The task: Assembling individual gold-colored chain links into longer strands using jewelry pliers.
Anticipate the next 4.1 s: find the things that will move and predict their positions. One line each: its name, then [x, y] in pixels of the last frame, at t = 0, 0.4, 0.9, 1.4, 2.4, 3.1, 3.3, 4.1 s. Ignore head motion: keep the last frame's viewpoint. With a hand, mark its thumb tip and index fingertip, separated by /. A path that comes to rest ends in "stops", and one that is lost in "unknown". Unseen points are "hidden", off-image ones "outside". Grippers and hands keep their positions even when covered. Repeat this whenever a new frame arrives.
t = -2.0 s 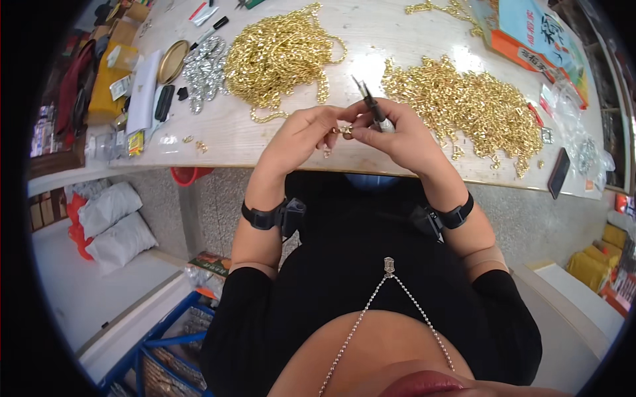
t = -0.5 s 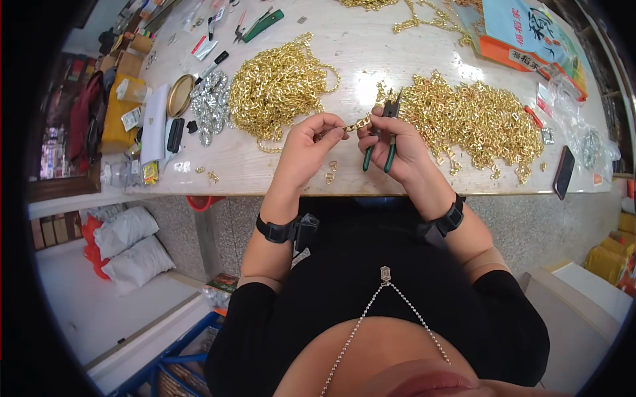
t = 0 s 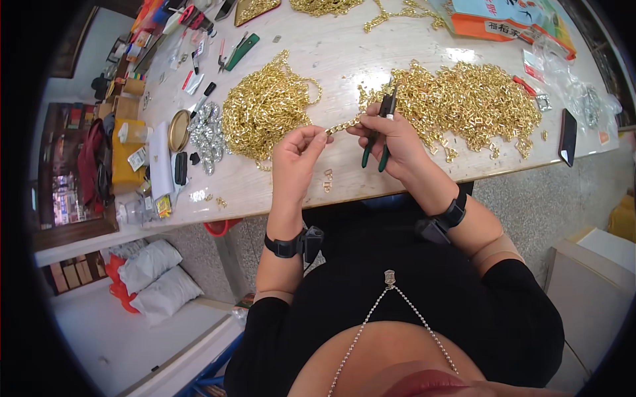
green-handled jewelry pliers: [383, 121] [346, 159] [348, 155] [359, 158] [366, 136] [409, 104] [376, 125] [364, 131]
gold chain strand: [339, 128] [323, 121] [337, 122] [341, 120] [254, 147] [284, 153] [283, 151] [306, 155]
left hand: [323, 136]/[325, 131] [316, 124]/[315, 117] [327, 125]/[329, 121] [334, 124]/[335, 119] [264, 138]/[260, 134] [299, 144]/[295, 141] [287, 150]/[284, 148] [307, 158]/[305, 155]
right hand: [365, 118]/[367, 112] [343, 177]/[330, 171] [350, 173]/[332, 171] [351, 169]/[349, 176] [369, 145]/[371, 134] [392, 112]/[393, 107] [368, 143]/[368, 138] [334, 157]/[339, 148]

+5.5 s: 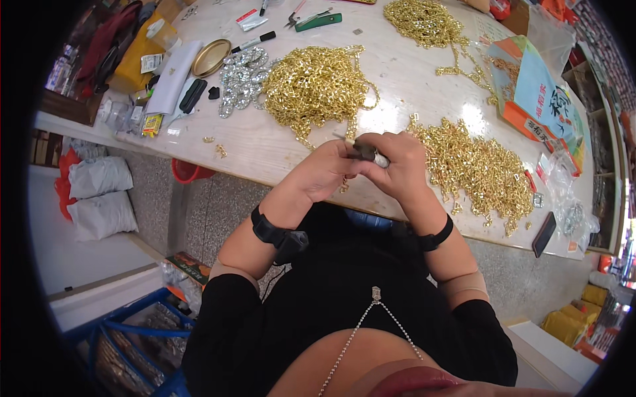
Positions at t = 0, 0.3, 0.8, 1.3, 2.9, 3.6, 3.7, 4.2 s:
green-handled jewelry pliers: [369, 152] [398, 146] [426, 139] [416, 147] [367, 165] [401, 150] [388, 145] [447, 138]
gold chain strand: [352, 157] [366, 145] [378, 147] [380, 151] [362, 133] [351, 126] [351, 126] [336, 131]
left hand: [364, 158]/[371, 150] [362, 146]/[366, 144] [367, 151]/[370, 143] [370, 159]/[371, 154] [358, 132]/[359, 129] [348, 126]/[349, 120] [347, 125]/[348, 119] [333, 129]/[334, 123]
right hand: [347, 173]/[363, 134] [364, 158]/[373, 143] [403, 139]/[402, 142] [404, 141]/[401, 145] [362, 170]/[348, 185] [382, 171]/[384, 170] [382, 162]/[390, 157] [424, 153]/[431, 148]

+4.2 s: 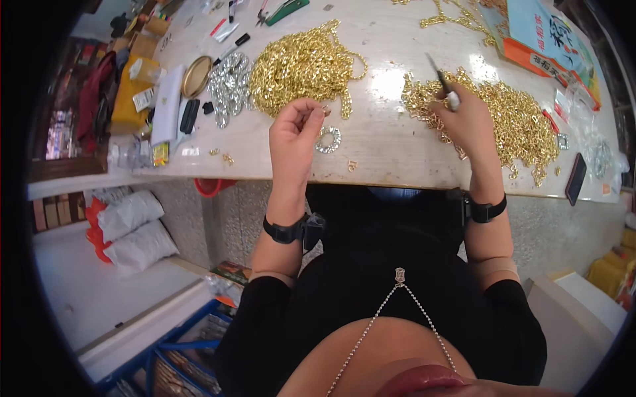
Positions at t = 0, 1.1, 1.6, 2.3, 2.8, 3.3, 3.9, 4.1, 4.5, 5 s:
green-handled jewelry pliers: [447, 90] [401, 107] [392, 109] [370, 121] [420, 102] [422, 103] [388, 129] [371, 140] [370, 143] [380, 139]
gold chain strand: [324, 111] [366, 125] [363, 125] [356, 148] [373, 116] [384, 117] [344, 103] [354, 106] [362, 108] [371, 108]
left hand: [321, 111]/[320, 104] [362, 126]/[362, 122] [359, 125]/[362, 117] [368, 127]/[372, 125] [364, 119]/[368, 112] [373, 130]/[375, 126] [339, 104]/[341, 97] [342, 105]/[342, 98] [356, 109]/[358, 103] [362, 107]/[363, 102]
right hand: [426, 112]/[434, 104] [377, 123]/[382, 127] [370, 117]/[377, 102] [355, 141]/[360, 104] [387, 112]/[390, 110] [407, 98]/[406, 104] [377, 137]/[371, 138] [363, 153]/[356, 152] [362, 151]/[353, 160] [372, 149]/[370, 163]

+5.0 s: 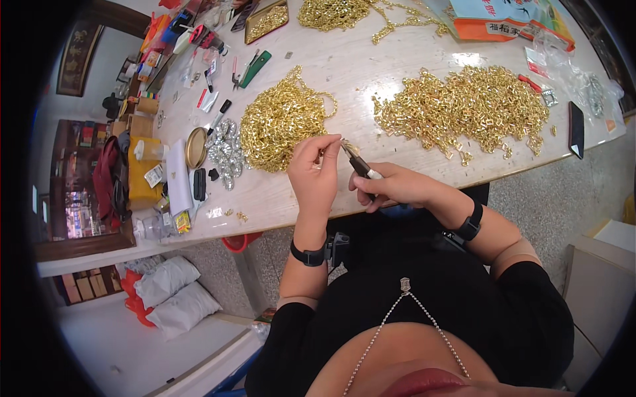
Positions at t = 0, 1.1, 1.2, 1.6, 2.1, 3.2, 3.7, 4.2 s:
green-handled jewelry pliers: [361, 167] [422, 100] [401, 127] [375, 108] [372, 98] hidden [458, 3] outside
gold chain strand: [344, 142] [247, 243] [270, 213] [353, 115] [348, 109] [351, 113] [355, 116] [353, 111]
left hand: [335, 144]/[334, 139] [235, 270]/[228, 266] [291, 203]/[285, 198] [353, 124]/[352, 118] [344, 113]/[346, 114] [350, 116]/[354, 118] [353, 120]/[356, 121] [351, 114]/[354, 115]
right hand: [355, 179]/[359, 191] [404, 117]/[406, 110] [384, 143]/[384, 135] [359, 121]/[362, 118] [352, 107]/[356, 107] [497, 9]/[504, 11] [455, 7]/[469, 9] [453, 1]/[459, 4]

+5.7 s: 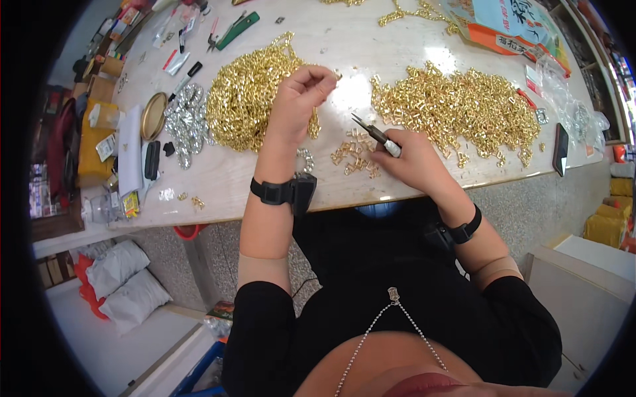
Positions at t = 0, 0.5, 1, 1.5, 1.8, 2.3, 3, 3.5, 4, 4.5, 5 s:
green-handled jewelry pliers: [381, 138] [405, 102] [407, 90] [359, 117] [366, 102] [380, 115] [440, 82] [440, 69] [398, 77] [391, 68] [388, 75]
gold chain strand: [336, 76] [354, 96] [366, 112] [351, 96] [342, 86] [326, 71] [339, 78] [362, 91] [361, 96] [351, 80] [355, 83]
left hand: [333, 79]/[333, 77] [352, 97]/[352, 96] [362, 112]/[364, 110] [361, 120]/[371, 110] [364, 114]/[372, 107] [318, 72]/[322, 68] [331, 78]/[335, 76] [353, 92]/[355, 91] [354, 94]/[357, 94] [341, 83]/[346, 82] [343, 90]/[345, 86]
right hand: [377, 155]/[385, 147] [379, 122]/[381, 117] [375, 108]/[381, 98] [352, 133]/[355, 92] [359, 116]/[366, 91] [401, 113]/[390, 101] [451, 89]/[445, 74] [430, 93]/[426, 72] [366, 102]/[368, 82] [366, 82]/[364, 75] [379, 70]/[376, 73]

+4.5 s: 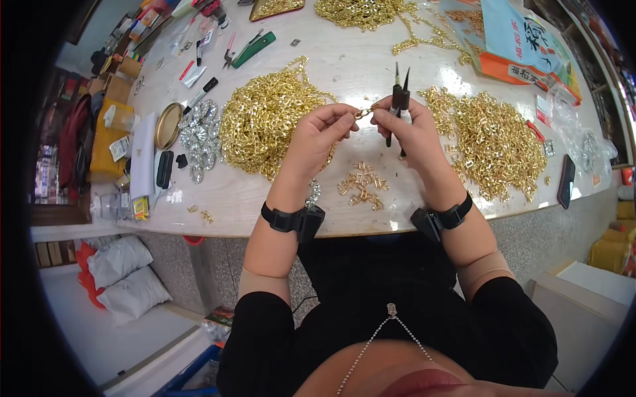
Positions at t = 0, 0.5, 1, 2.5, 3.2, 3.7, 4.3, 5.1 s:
green-handled jewelry pliers: [400, 103] [398, 109] [406, 103] [398, 106] [402, 127] [400, 95] [397, 105] [378, 122]
gold chain strand: [361, 114] [365, 116] [367, 104] [344, 106] [340, 98] [334, 93] [359, 106] [360, 109]
left hand: [351, 117]/[355, 116] [353, 123]/[355, 118] [351, 105]/[352, 99] [333, 94]/[337, 97] [340, 92]/[344, 99] [325, 85]/[332, 89] [356, 98]/[360, 104] [357, 97]/[360, 103]
right hand: [375, 117]/[374, 109] [389, 104]/[386, 106] [394, 97]/[389, 100] [369, 129]/[364, 126] [398, 140]/[399, 127] [371, 117]/[381, 110] [375, 115]/[383, 108] [367, 121]/[374, 113]

